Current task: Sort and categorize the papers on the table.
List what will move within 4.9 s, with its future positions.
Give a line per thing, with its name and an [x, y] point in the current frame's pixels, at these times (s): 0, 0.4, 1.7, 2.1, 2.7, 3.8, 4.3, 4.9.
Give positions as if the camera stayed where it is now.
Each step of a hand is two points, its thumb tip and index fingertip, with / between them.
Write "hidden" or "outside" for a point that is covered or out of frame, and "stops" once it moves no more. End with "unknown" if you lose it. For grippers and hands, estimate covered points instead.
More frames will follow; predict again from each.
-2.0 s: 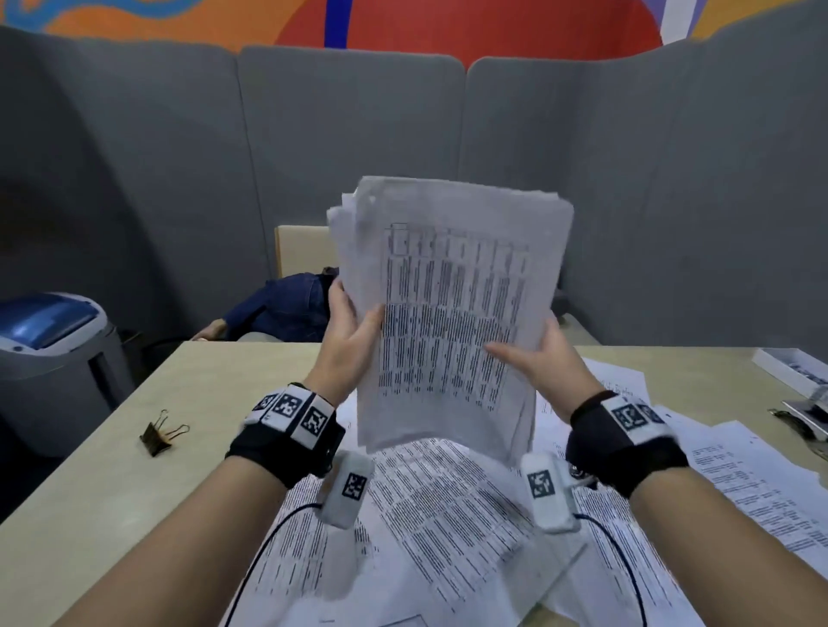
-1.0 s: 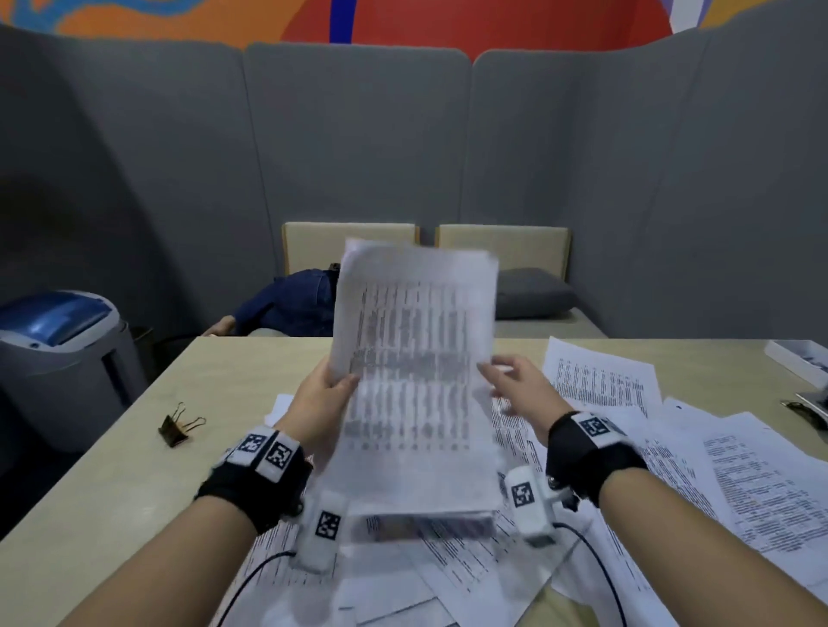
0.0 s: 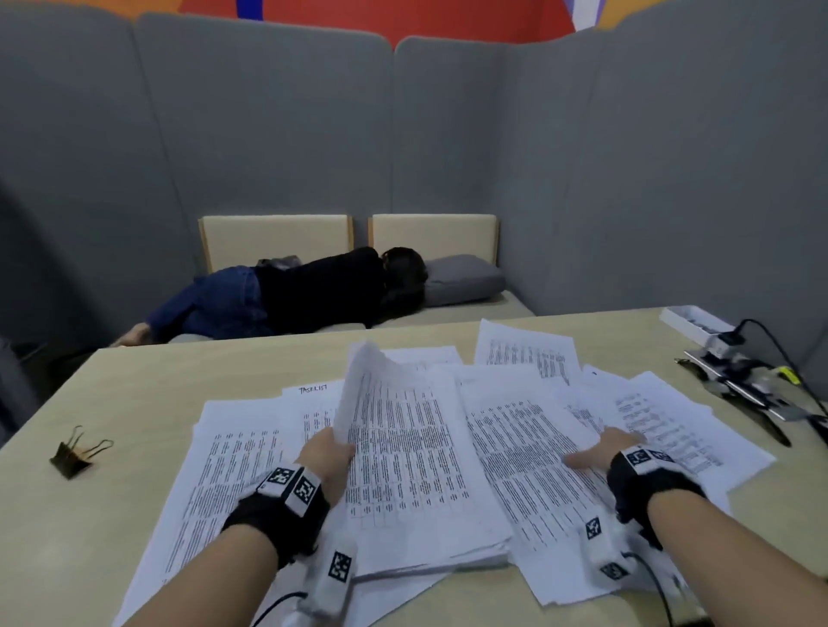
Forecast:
thick stack of printed papers: [414, 459] [413, 459] [413, 460] [420, 502] [412, 495] [415, 472] stops
bunch of loose printed sheets: [530, 472] [542, 472] [556, 211] [454, 389] [419, 425] [410, 427] [411, 424] [414, 436]
fanned bunch of printed sheets: [634, 414] [634, 414] [634, 414] [634, 414] [634, 414] [537, 388] [535, 379] [618, 445]
left hand: [351, 446]/[350, 450] [354, 445]/[345, 449] [347, 452]/[341, 453] [335, 391]/[334, 417] [369, 440]/[336, 431] [359, 458]/[321, 437] stops
right hand: [561, 461]/[610, 437] [573, 462]/[625, 449] [598, 217]/[603, 209] [502, 384]/[500, 382] [478, 437]/[480, 425] [559, 390]/[581, 410] [556, 399]/[571, 399] [649, 458]/[678, 455]

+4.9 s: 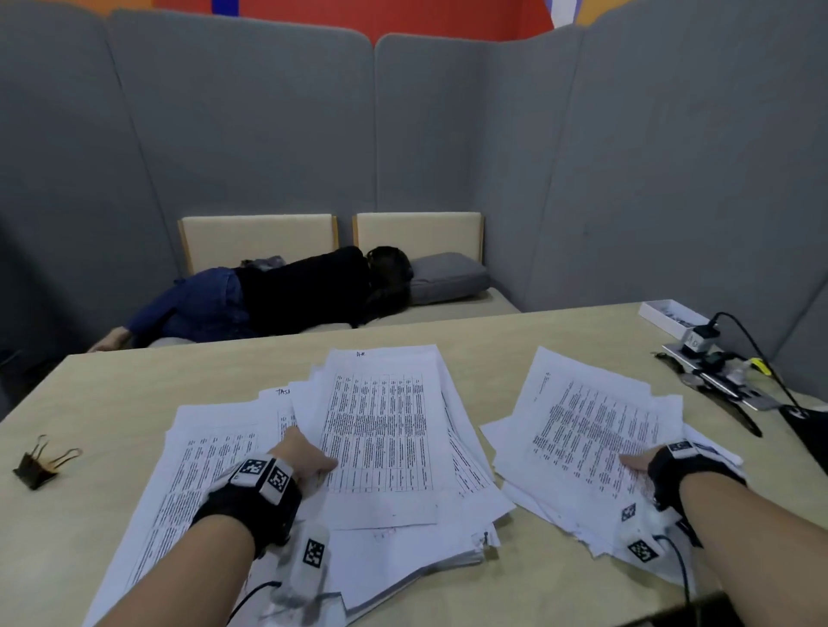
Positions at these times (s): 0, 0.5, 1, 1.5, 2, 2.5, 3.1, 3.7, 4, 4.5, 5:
thick stack of printed papers: [388, 472] [388, 470] [390, 467] [395, 477] [392, 486] [401, 479] [403, 468] [395, 309] [386, 319] [405, 340] [386, 343]
fanned bunch of printed sheets: [589, 440] [571, 438] [518, 317] [434, 306] [425, 389] [490, 352] [382, 434] hidden hidden hidden hidden
left hand: [333, 463]/[293, 440] [335, 460]/[294, 437] [336, 462]/[297, 442] [318, 419]/[306, 444] [317, 447]/[312, 452] [314, 452]/[311, 450] [339, 451]/[333, 442] [348, 311]/[322, 281] [343, 325]/[304, 281] [355, 280]/[332, 250] [335, 310]/[300, 263]
right hand: [623, 451]/[652, 447] [601, 451]/[659, 432] [555, 323]/[562, 312] [482, 319]/[488, 306] [481, 401]/[484, 397] [538, 370]/[544, 370] [429, 423]/[455, 404] [441, 288]/[454, 276] [444, 301]/[461, 288] [451, 283]/[466, 244] [434, 268]/[475, 201]

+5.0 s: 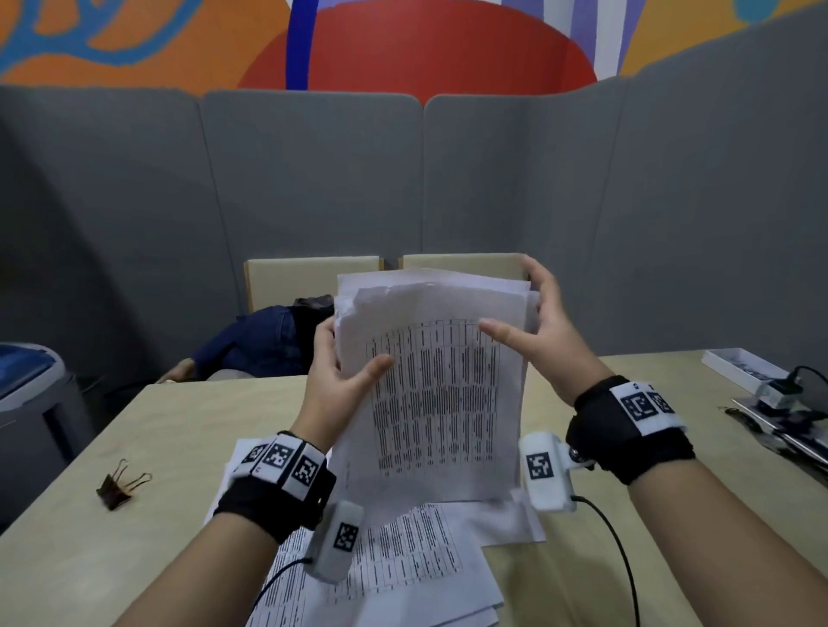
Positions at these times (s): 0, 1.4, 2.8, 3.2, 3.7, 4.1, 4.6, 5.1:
thick stack of printed papers: [433, 392] [429, 383] [422, 365] [423, 381] [489, 465] [471, 471] stops
printed sheets headed Tasklist: [388, 556] [388, 556] [388, 556] [388, 556] [353, 525] [354, 512] [339, 505] [317, 417]
left hand: [388, 360]/[356, 314] [363, 326]/[337, 293] [355, 318]/[355, 308] [368, 396]/[371, 391] [345, 522]/[274, 502] [345, 522]/[297, 486] [305, 514]/[248, 490] [251, 394]/[250, 407]
right hand: [481, 321]/[521, 256] [469, 330]/[497, 286] [476, 328]/[481, 302] [465, 408]/[465, 392] [537, 481]/[538, 466] [520, 487]/[521, 478] stops

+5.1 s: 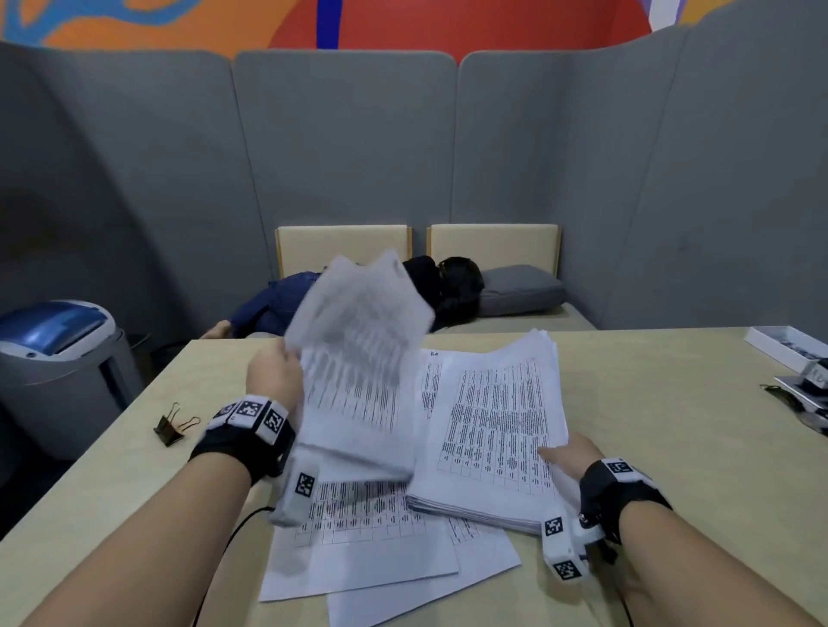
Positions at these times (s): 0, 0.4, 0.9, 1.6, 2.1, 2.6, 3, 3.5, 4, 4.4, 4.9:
thick stack of printed papers: [492, 433] [521, 444] [490, 450] [496, 443] [589, 402] [593, 428] [539, 441] [488, 450] [480, 459] [462, 341] [450, 335]
printed sheets headed Tasklist: [358, 362] [430, 372] [498, 430] [504, 427] [605, 387] [600, 412] [550, 426] hidden hidden hidden hidden
printed sheets headed HR: [375, 537] [375, 537] [369, 476] [370, 436] [422, 353] [493, 439] [445, 294] [484, 417] [479, 444] [452, 334] hidden
left hand: [290, 347]/[289, 359] [363, 366]/[366, 377] [354, 429]/[310, 417] [337, 410]/[320, 411] [387, 342]/[376, 338] [453, 414]/[429, 403] [415, 286]/[409, 279] [431, 403]/[431, 399] [436, 418]/[409, 422] [406, 315]/[386, 313] [392, 310]/[377, 290]
right hand: [540, 450]/[543, 445] [543, 423]/[551, 437] [539, 452]/[542, 446] [547, 449]/[550, 444] [634, 427]/[627, 411] [619, 445]/[620, 428] [591, 447]/[585, 431] [557, 415]/[542, 441] [529, 462]/[525, 421] [521, 366]/[524, 329] [491, 324]/[492, 312]

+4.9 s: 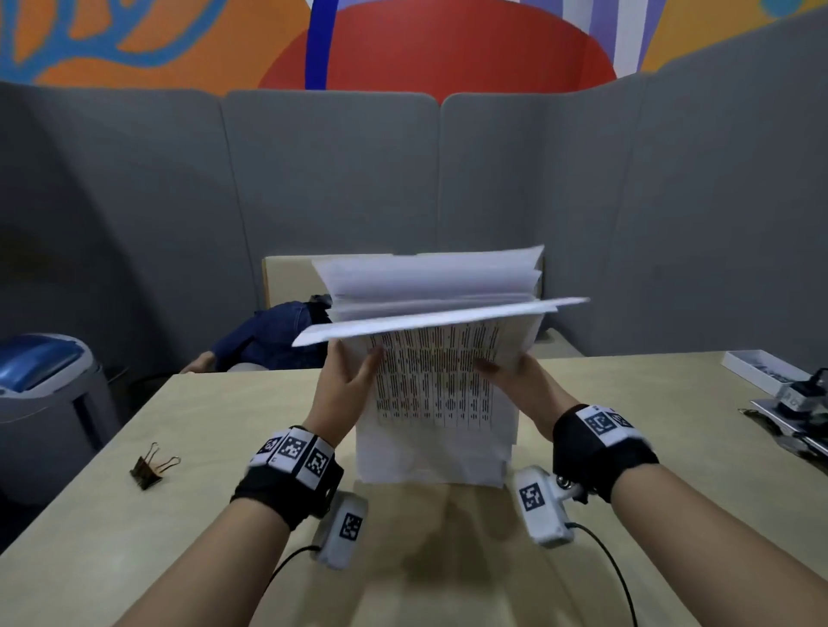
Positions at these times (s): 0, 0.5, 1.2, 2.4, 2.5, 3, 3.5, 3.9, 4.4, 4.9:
thick stack of printed papers: [436, 368] [434, 339] [431, 370] [424, 376] [424, 377] [432, 374] stops
left hand: [378, 345]/[364, 325] [373, 326]/[374, 307] [371, 327]/[356, 305] [382, 313]/[346, 257] [378, 326]/[335, 279] [376, 342]/[364, 336] [371, 334]/[353, 322] [395, 300]/[385, 272] [375, 290]/[368, 288] [379, 310]/[371, 303]
right hand: [476, 358]/[476, 345] [477, 342]/[476, 320] [473, 325]/[484, 310] [461, 323]/[511, 253] [457, 343]/[507, 283] [466, 348]/[485, 330] [479, 355]/[488, 344] [483, 326]/[493, 312] [478, 337]/[486, 320] [472, 350]/[477, 338]

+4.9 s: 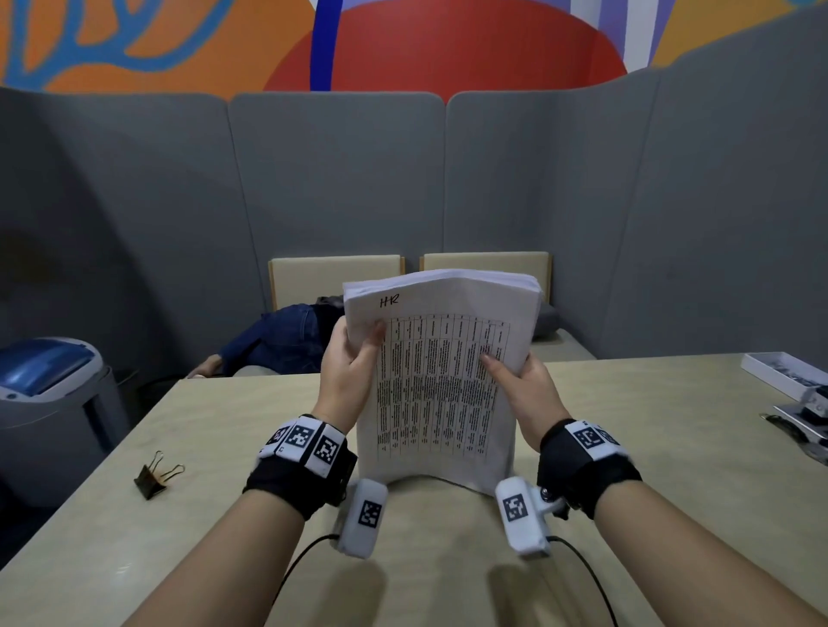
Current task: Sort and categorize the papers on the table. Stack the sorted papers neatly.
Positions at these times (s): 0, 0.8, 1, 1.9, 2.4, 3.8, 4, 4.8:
thick stack of printed papers: [437, 381] [444, 367] [442, 359] [472, 436] [479, 444] [476, 350] [477, 355] [481, 357]
left hand: [385, 318]/[376, 310] [397, 378]/[390, 372] [400, 363]/[396, 367] [476, 455]/[486, 474] [413, 428]/[383, 445] [392, 312]/[393, 348] [389, 322]/[393, 344] [402, 326]/[373, 352]
right hand: [482, 357]/[487, 345] [484, 395]/[490, 386] [485, 387]/[489, 376] [547, 443]/[567, 448] [557, 441]/[563, 440] [556, 319]/[557, 333] [561, 320]/[564, 335] [544, 314]/[572, 319]

